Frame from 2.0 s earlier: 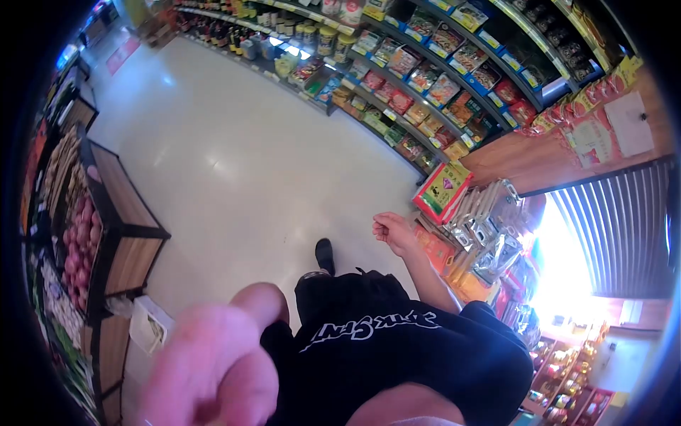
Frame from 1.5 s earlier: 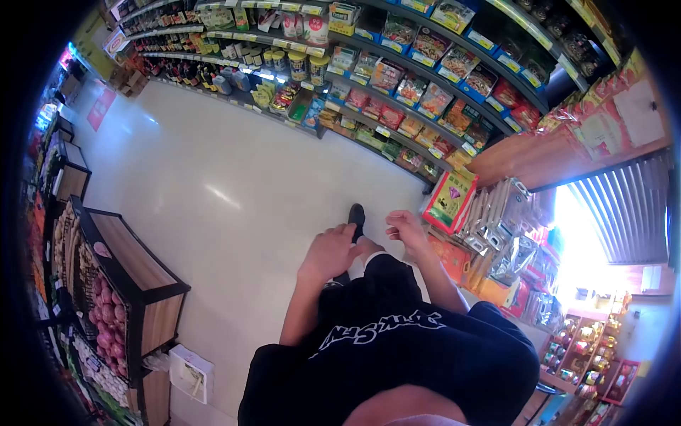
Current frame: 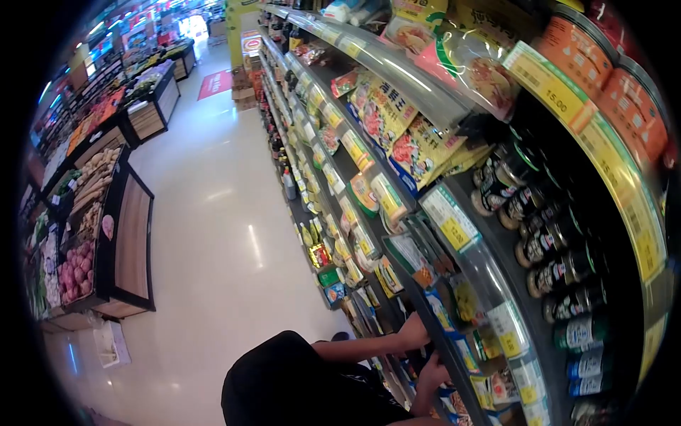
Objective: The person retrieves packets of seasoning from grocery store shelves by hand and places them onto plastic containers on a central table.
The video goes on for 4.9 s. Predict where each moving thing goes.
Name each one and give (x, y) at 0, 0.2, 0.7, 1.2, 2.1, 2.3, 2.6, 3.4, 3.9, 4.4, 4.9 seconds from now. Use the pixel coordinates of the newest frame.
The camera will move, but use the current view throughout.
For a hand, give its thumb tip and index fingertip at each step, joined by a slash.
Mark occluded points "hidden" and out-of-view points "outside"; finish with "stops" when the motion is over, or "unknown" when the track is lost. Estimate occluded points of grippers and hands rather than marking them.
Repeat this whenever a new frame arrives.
green and white seasoning packet: hidden hidden (427, 362) outside hidden hidden hidden hidden hidden hidden hidden
left hand: (439, 334)/(443, 326) (444, 335)/(445, 325) (423, 356)/(428, 348) outside/(357, 418) unknown
right hand: (439, 349)/(446, 346) (439, 353)/(447, 349) (437, 364)/(443, 359) (382, 412)/(383, 400) unknown

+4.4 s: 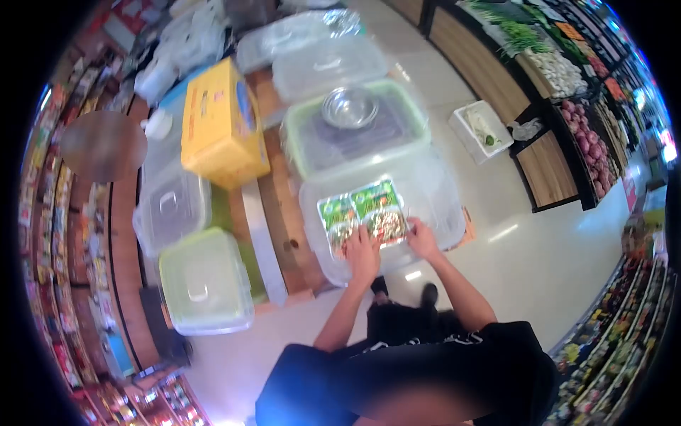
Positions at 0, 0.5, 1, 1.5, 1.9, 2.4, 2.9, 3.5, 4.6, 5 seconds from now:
green and white seasoning packet: (380, 213) (388, 216) (394, 224) stops
left hand: (379, 244)/(362, 225) (379, 244)/(362, 232) (515, 362)/(520, 351) (546, 367)/(549, 357) (560, 406)/(563, 400) (548, 422)/(549, 417) outside outside outside outside/(566, 424)
right hand: (406, 233)/(409, 219) (481, 294)/(489, 275) (529, 370)/(533, 364) (540, 414)/(540, 415) outside outside outside outside outside outside

